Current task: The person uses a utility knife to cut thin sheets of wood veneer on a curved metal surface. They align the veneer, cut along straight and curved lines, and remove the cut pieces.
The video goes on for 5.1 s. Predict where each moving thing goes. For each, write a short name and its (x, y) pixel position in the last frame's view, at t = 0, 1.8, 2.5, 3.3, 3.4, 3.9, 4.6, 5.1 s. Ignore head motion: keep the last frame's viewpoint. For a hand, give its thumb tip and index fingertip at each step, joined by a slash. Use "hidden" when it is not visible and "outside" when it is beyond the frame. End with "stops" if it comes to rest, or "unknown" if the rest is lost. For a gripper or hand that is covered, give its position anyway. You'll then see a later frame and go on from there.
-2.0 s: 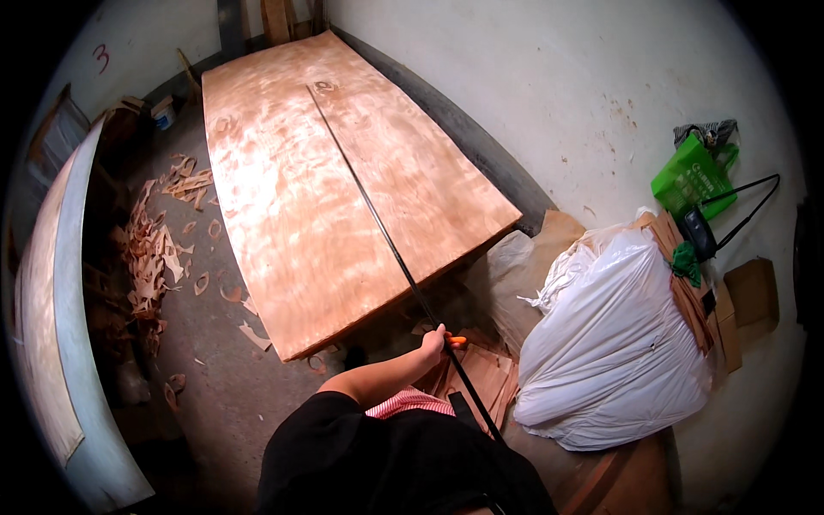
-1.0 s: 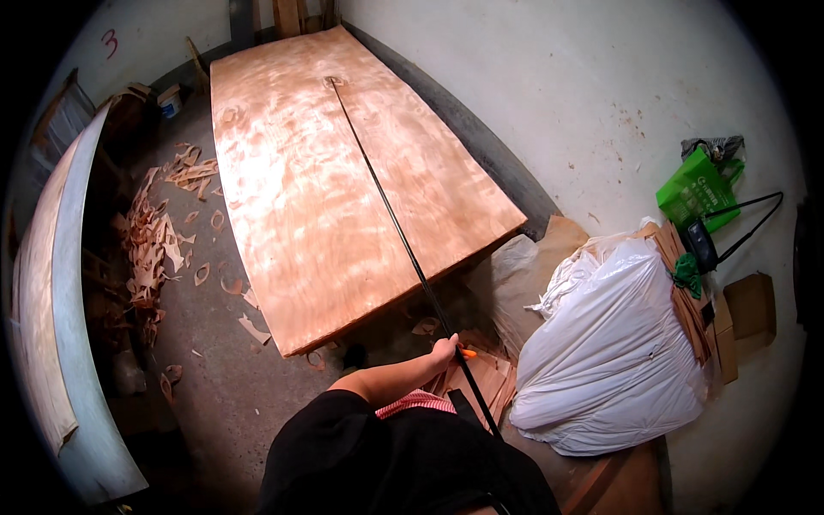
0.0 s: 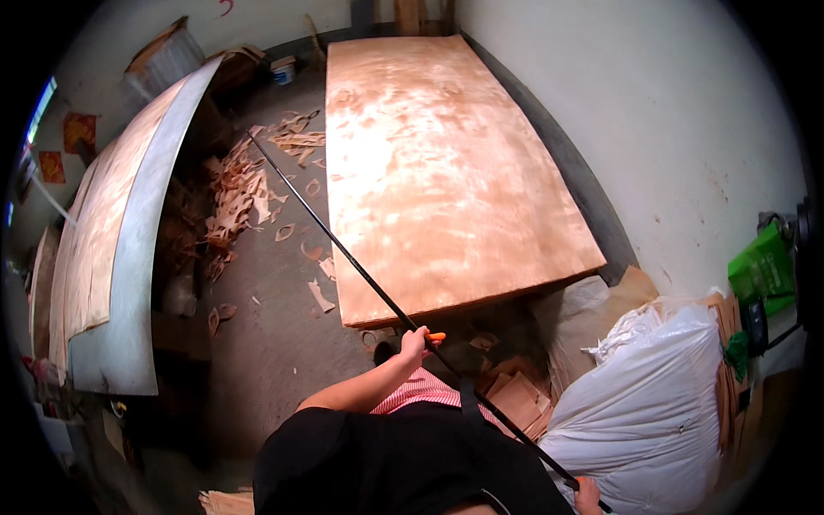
long black rod: (384, 297) (161, 173) (133, 195) (127, 195) stops
utility knife: hidden (205, 203) (172, 237) (161, 234) (160, 232) (159, 233) (157, 234) (162, 239)
large veneer sheet: (109, 206) (109, 206) (109, 206) (102, 248) (100, 248) (102, 248) (102, 247) (109, 246)
left hand: (424, 326)/(425, 330) (183, 333)/(189, 333) (127, 312)/(118, 315) (93, 297)/(98, 302) (91, 294)/(96, 299) (99, 297)/(97, 303) (108, 309)/(106, 310) (142, 308)/(146, 310)
right hand: (573, 490)/(577, 480) (200, 197)/(198, 207) (168, 231)/(169, 244) (159, 234)/(163, 246) stops

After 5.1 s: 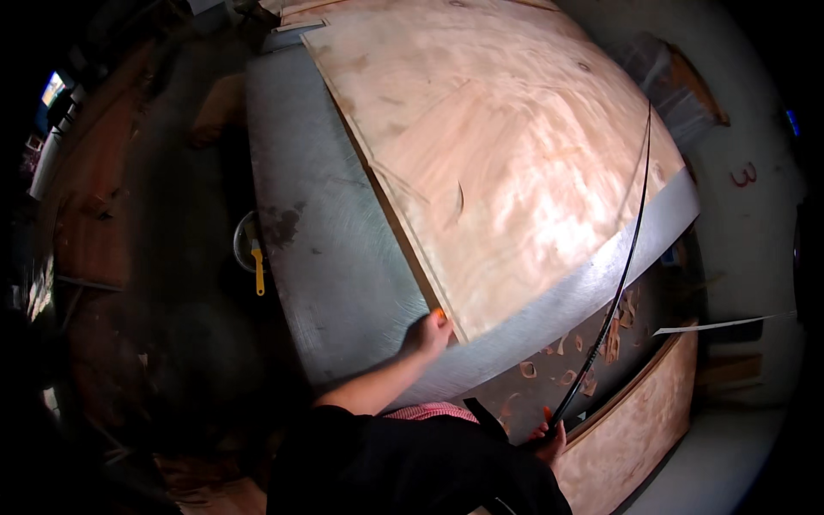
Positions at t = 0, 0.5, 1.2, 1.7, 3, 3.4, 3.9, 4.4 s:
long black rod: (626, 270) (624, 264) (626, 244) (574, 292) (446, 197) (414, 150) (462, 136) (475, 126)
utility knife: (561, 429) (550, 428) (534, 436) (502, 437) (272, 270) (242, 180) (282, 155) (282, 106)
large veneer sheet: (509, 135) (496, 143) (487, 135) stops
left hand: (448, 320)/(445, 319) (419, 392)/(417, 389) (416, 408)/(413, 403) (382, 459)/(377, 451) (181, 361)/(184, 353) (150, 311)/(154, 308) (149, 191)/(153, 191) (192, 118)/(198, 119)
right hand: (563, 419)/(548, 407) (564, 408)/(552, 396) (551, 399)/(537, 389) (504, 404)/(486, 400) (308, 259)/(297, 260) (275, 189)/(272, 194) (307, 176)/(307, 182) (303, 138)/(315, 136)

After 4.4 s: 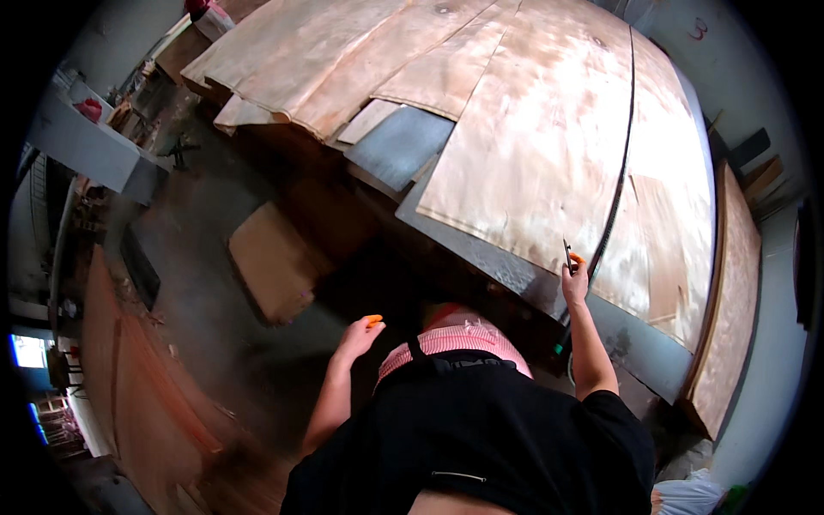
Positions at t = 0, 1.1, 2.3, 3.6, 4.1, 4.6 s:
utility knife: (569, 257) (525, 184) hidden (526, 150) stops
bundle of narrow veneer sheets: (451, 64) (431, 66) (441, 56) (441, 48) stops
left hand: (381, 325)/(378, 318) (393, 104)/(400, 115) (434, 87)/(421, 79) (432, 77)/(423, 69) (429, 78)/(419, 75) (430, 76)/(423, 76)
right hand: (566, 265)/(572, 256) (523, 200)/(532, 185) (437, 83)/(438, 88) (438, 76)/(439, 82) stops

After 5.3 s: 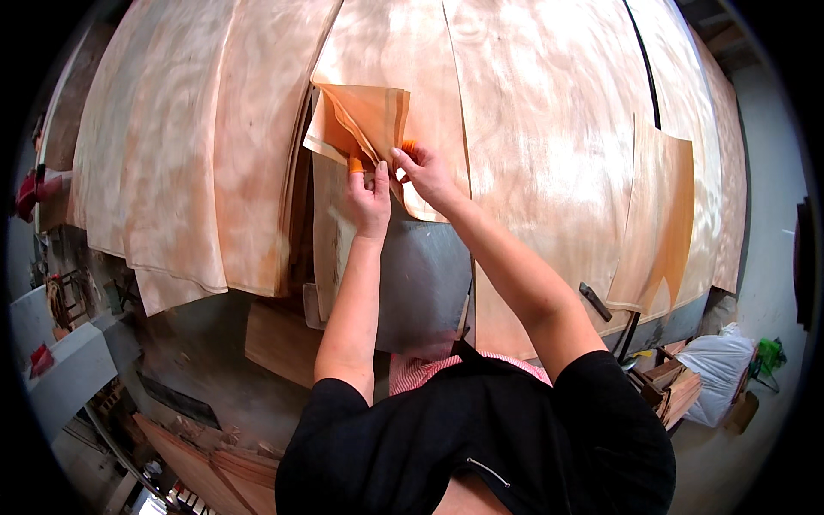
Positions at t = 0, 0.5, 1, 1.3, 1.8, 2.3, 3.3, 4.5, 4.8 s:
utility knife: (595, 301) (595, 301) (595, 301) (595, 301) (595, 301) (595, 301) (595, 301) (613, 314) (628, 326)
small veneer piece: (657, 216) (657, 216) (657, 216) (657, 216) (657, 216) (657, 216) (657, 216) (657, 216) (667, 280)
bundle of narrow veneer sheets: (386, 93) (390, 92) (390, 95) (391, 94) (389, 100) (391, 102) (394, 106) (424, 111) (424, 111)
left hand: (383, 164)/(367, 154) (375, 169)/(365, 160) (368, 176)/(367, 176) (362, 180)/(362, 175) (371, 175)/(354, 162) (374, 171)/(356, 150) (385, 171)/(367, 155) (394, 279)/(373, 261) (515, 335)/(517, 315)
right hand: (392, 150)/(390, 153) (389, 154)/(387, 157) (384, 161)/(383, 157) (376, 168)/(376, 161) (378, 168)/(377, 164) (388, 157)/(384, 158) (394, 156)/(391, 156) (590, 305)/(601, 293) (598, 304)/(604, 296)

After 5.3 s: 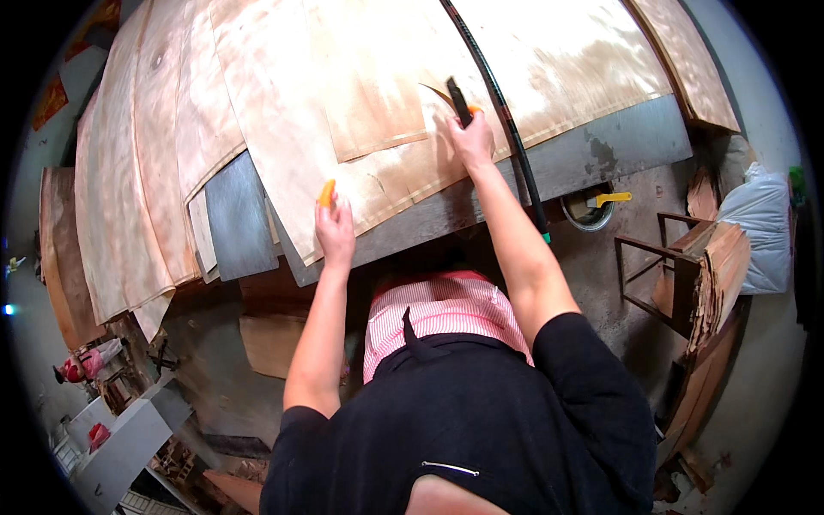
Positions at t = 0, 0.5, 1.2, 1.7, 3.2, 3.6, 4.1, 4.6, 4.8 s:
utility knife: (460, 103) (420, 112) (413, 171) (415, 172) (357, 217) (433, 180) (420, 218) (372, 186) (364, 180)
small veneer piece: (380, 77) (368, 87) (337, 125) (345, 130) (353, 114) (342, 102) (325, 117) stops
left hand: (347, 202)/(333, 184) (344, 136)/(343, 138) (346, 207)/(341, 221) (349, 213)/(339, 228) (356, 162)/(345, 137) (367, 170)/(364, 151) (366, 162)/(368, 143) stops
right hand: (448, 118)/(464, 114) (422, 131)/(431, 128) (422, 185)/(432, 176) (423, 187)/(431, 176) (383, 228)/(383, 219) (434, 197)/(444, 194) (445, 233)/(439, 225) (401, 215)/(404, 209) (392, 209)/(394, 198)

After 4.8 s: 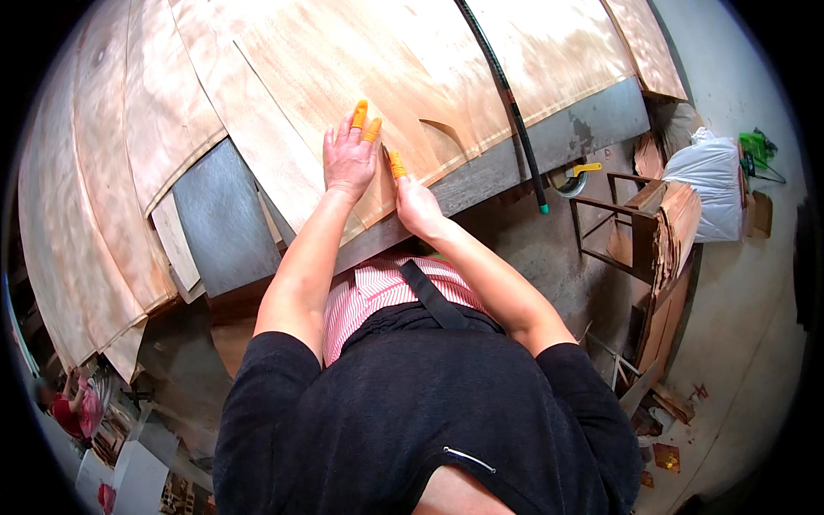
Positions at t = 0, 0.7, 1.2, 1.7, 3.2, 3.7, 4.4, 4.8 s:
utility knife: (390, 164) (439, 228) (399, 148) (469, 224) (401, 191) (414, 181) (479, 182) (558, 241)
small veneer piece: (345, 97) (349, 99) (346, 98) (349, 95) (353, 87) (274, 36) (282, 312) (564, 234)
left hand: (373, 146)/(374, 122) (389, 155)/(377, 127) (388, 157)/(379, 125) (389, 157)/(379, 126) (302, 91)/(299, 96) outside (176, 280)/(172, 254) (591, 197)/(581, 178)
right hand: (401, 191)/(399, 180) (455, 250)/(441, 233) (436, 162)/(427, 158) (479, 248)/(476, 244) (424, 202)/(413, 180) (423, 195)/(418, 177) (473, 190)/(461, 180) (554, 250)/(546, 241)

